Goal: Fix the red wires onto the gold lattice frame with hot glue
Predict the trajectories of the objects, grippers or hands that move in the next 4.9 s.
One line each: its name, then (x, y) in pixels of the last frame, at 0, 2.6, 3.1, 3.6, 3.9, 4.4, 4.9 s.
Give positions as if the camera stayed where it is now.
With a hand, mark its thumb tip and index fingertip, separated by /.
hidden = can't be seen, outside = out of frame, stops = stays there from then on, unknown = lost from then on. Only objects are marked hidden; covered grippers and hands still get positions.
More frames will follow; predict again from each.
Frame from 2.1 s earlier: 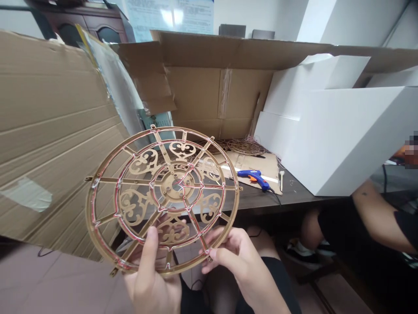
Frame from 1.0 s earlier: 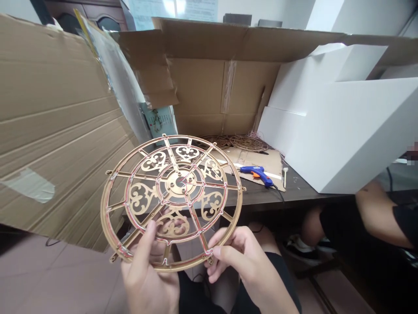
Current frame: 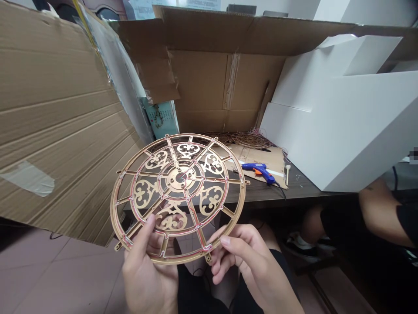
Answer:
right hand: (221, 237)/(215, 244) (203, 239)/(201, 245) (208, 243)/(206, 247) (208, 238)/(206, 242) (210, 241)/(206, 243) (209, 237)/(207, 242) (211, 243)/(207, 244)

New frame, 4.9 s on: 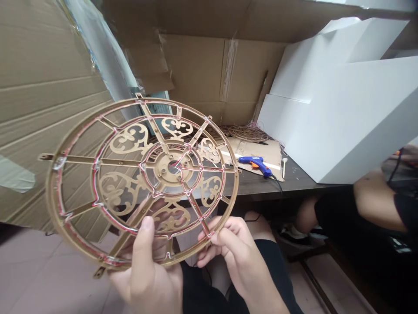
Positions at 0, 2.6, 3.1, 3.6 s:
gold lattice frame with red wires: (172, 167) (126, 177) (135, 176) hidden
blue hot glue gun: (257, 163) (246, 185) (236, 217) (232, 217)
left hand: (162, 214)/(116, 202) (119, 228)/(94, 221) (125, 218)/(102, 213) unknown
right hand: (209, 236)/(205, 238) (252, 197)/(254, 196) (250, 226)/(255, 234) (248, 227)/(250, 233)

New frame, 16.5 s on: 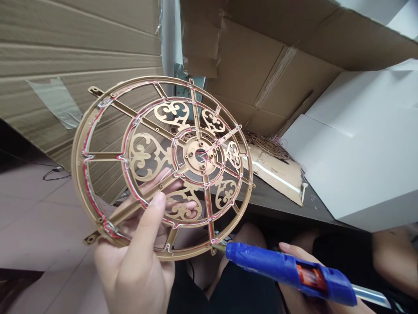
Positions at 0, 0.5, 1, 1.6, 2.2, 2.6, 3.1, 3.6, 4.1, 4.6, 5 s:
gold lattice frame with red wires: (200, 156) (188, 153) (178, 149) (177, 151) (179, 152) (178, 152) (181, 153) (191, 155) (194, 155) stops
blue hot glue gun: hidden (296, 253) (293, 178) (291, 183) stops
pale wooden stick: hidden (251, 166) (251, 166) (251, 166) (251, 166) (249, 165) (267, 238) (253, 243) (245, 243) (264, 246) (242, 243)
left hand: (162, 193)/(141, 174) (163, 190)/(133, 167) (161, 189)/(131, 171) (156, 190)/(125, 181) (154, 190)/(130, 183) (156, 184)/(130, 173) (159, 185)/(135, 171) (166, 189)/(140, 179) (166, 190)/(142, 180) (168, 193)/(144, 184) (168, 194)/(144, 185)

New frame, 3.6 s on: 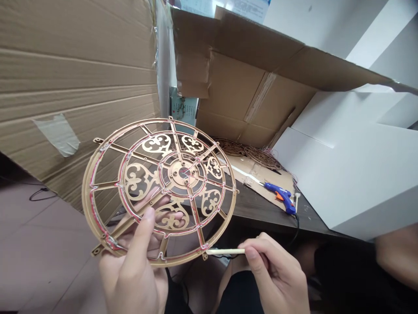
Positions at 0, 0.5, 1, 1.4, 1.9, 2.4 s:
pale wooden stick: (228, 251) (222, 251) (238, 253) (221, 253) stops
right hand: (247, 248)/(240, 257) (243, 246)/(238, 258) (255, 242)/(250, 258) (242, 244)/(238, 262) (246, 244)/(240, 261) (245, 245)/(240, 259)

